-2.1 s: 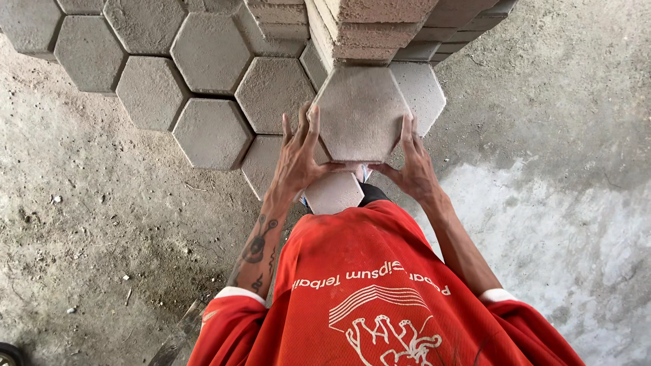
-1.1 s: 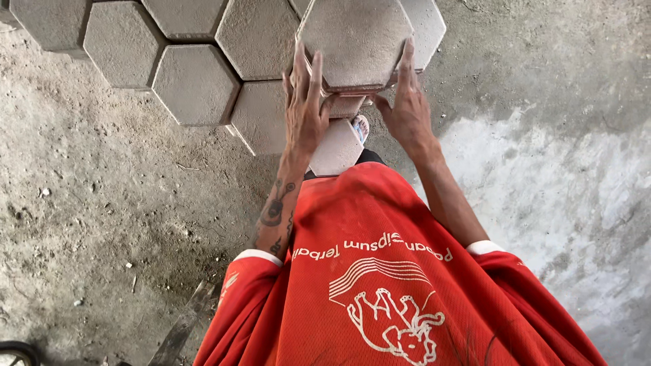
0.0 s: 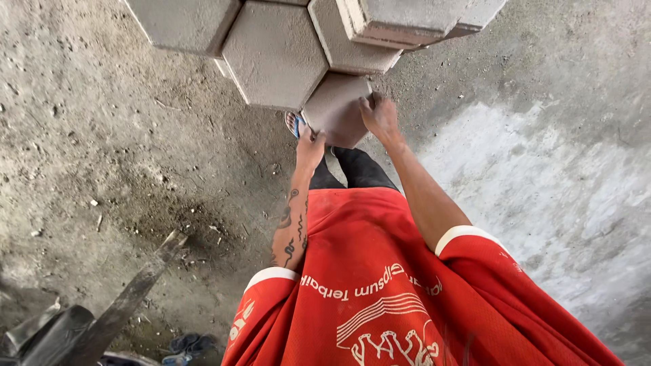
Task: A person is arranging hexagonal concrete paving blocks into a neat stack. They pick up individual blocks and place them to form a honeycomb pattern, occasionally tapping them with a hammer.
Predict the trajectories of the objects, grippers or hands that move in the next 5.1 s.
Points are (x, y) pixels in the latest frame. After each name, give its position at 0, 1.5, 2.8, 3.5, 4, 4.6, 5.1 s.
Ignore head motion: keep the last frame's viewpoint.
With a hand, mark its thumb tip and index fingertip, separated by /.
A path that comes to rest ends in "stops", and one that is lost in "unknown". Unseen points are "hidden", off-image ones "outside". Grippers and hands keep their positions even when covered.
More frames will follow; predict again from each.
hexagonal concrete paving block: (339, 110) (447, 62) outside outside outside stops
left hand: (326, 131)/(315, 127) (389, 60)/(343, 15) (417, 25)/outside (389, 20)/outside (443, 35)/outside outside outside
right hand: (361, 100)/(368, 109) (544, 85)/(567, 27) (456, 24)/outside (470, 13)/outside (452, 30)/outside outside outside

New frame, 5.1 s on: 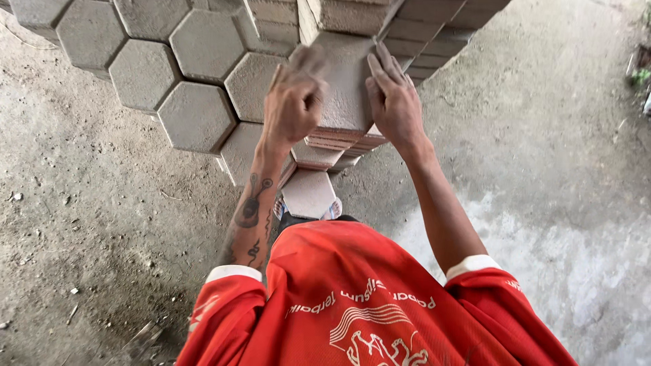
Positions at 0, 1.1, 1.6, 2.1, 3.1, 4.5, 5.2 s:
hexagonal concrete paving block: (308, 193) (308, 193) (308, 193) (310, 201) (311, 244) (351, 87) (351, 58)
left hand: (316, 92)/(324, 102) (283, 253)/(281, 249) (291, 216)/(284, 213) (291, 208)/(284, 199) (288, 251)/(279, 231) (335, 166)/(331, 119) (322, 120)/(325, 88)
right hand: (369, 79)/(370, 54) (354, 253)/(359, 251) (331, 188)/(340, 185) (322, 215)/(326, 223) (343, 248)/(349, 232) (357, 160)/(375, 103) (360, 128)/(384, 75)

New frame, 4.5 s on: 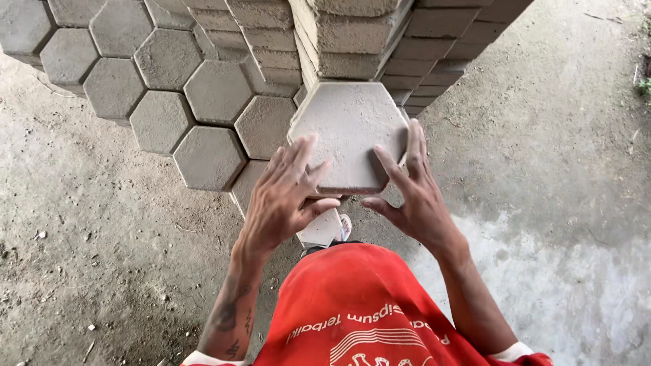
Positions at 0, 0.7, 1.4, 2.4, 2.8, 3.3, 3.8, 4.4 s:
hexagonal concrete paving block: (348, 135) (347, 105) (348, 122) hidden hidden hidden hidden hidden
left hand: (337, 208)/(331, 163) (324, 161)/(325, 134) (324, 181)/(296, 144) (306, 275)/(308, 265) (299, 256)/(303, 253) (297, 252)/(299, 249) (293, 257)/(296, 251) (292, 264)/(296, 259)
right hand: (359, 202)/(372, 147) (361, 168)/(380, 118) (358, 178)/(379, 131) (345, 280)/(345, 272) (323, 237)/(323, 224) (326, 239)/(319, 236) (309, 242)/(307, 247) (325, 243)/(320, 226)

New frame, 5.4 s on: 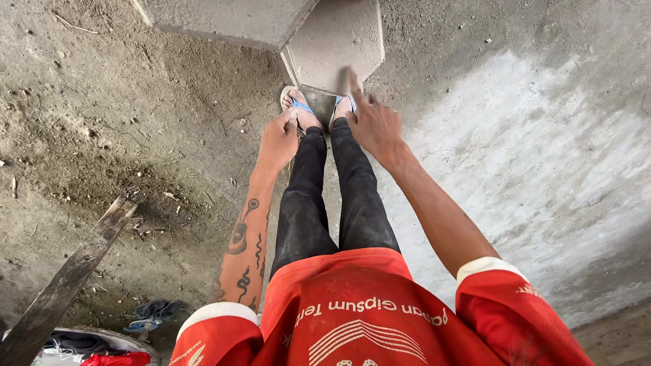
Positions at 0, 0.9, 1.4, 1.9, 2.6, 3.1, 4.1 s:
hexagonal concrete paving block: (336, 46) (334, 47) (335, 72) (340, 105) hidden hidden hidden
left hand: (289, 124)/(302, 112) (305, 83)/(291, 68) (295, 83)/(285, 66) (315, 116)/(294, 87) unknown
right hand: (346, 110)/(353, 69) (370, 52)/(368, 69) (368, 68)/(386, 49) (369, 107)/(386, 90) unknown

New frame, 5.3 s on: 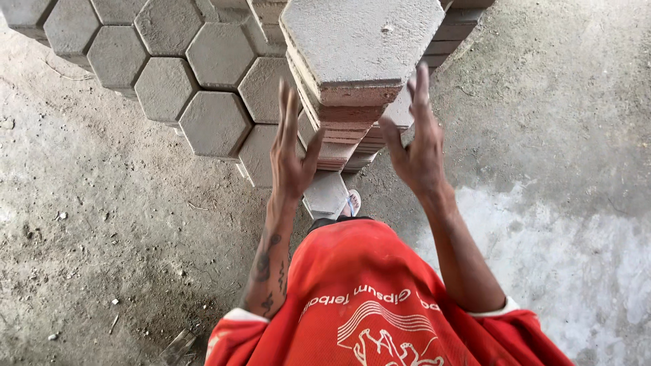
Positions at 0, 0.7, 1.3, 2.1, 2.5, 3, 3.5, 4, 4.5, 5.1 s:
hexagonal concrete paving block: (325, 193) (325, 193) (325, 193) (319, 207) (316, 209) (318, 267) (334, 195) (376, 71) (377, 28) outside
left hand: (323, 129)/(292, 93) (320, 259)/(313, 243) (322, 242)/(318, 242) (304, 212)/(297, 206) (305, 218)/(298, 205) (299, 275)/(294, 259) (271, 220)/(256, 185) (301, 81)/(280, 49) (344, 143)/(270, 16) (338, 94)/outside
right hand: (383, 119)/(425, 74) (341, 264)/(352, 242) (345, 204)/(352, 194) (329, 215)/(339, 214) (325, 209)/(337, 206) (338, 251)/(345, 240) (403, 216)/(414, 181) (470, 72)/(477, 31) (431, 112)/(490, 6) (398, 88)/outside

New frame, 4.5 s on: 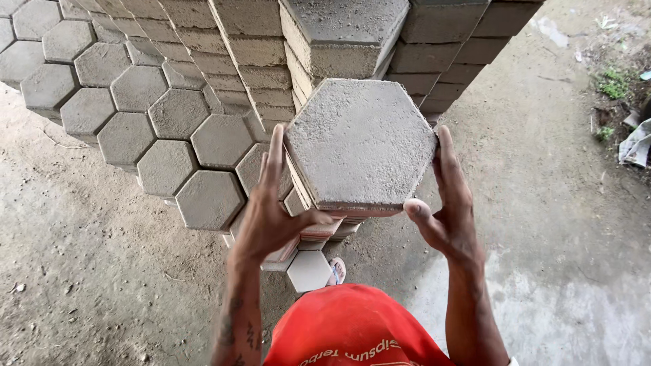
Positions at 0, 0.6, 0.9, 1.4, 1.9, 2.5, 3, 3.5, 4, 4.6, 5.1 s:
hexagonal concrete paving block: (360, 142) (350, 107) (350, 107) (348, 122) (348, 122) hidden hidden hidden hidden hidden hidden
left hand: (335, 230)/(276, 129) (329, 186)/(268, 100) (327, 182)/(270, 104) (347, 162)/(336, 103) (222, 165)/(238, 179) (230, 242)/(233, 233) (183, 259)/(196, 248) (195, 261)/(207, 252) (168, 215)/(184, 212) (216, 209)/(227, 213) (244, 209)/(257, 209)
right hand: (406, 206)/(443, 130) (378, 182)/(433, 90) (379, 177)/(418, 106) (436, 156)/(419, 105) (447, 156)/(431, 169) (270, 248)/(297, 244) (250, 256)/(283, 256) (248, 254)/(277, 258) (262, 240)/(280, 256) (282, 239)/(275, 252) (281, 240)/(281, 246)

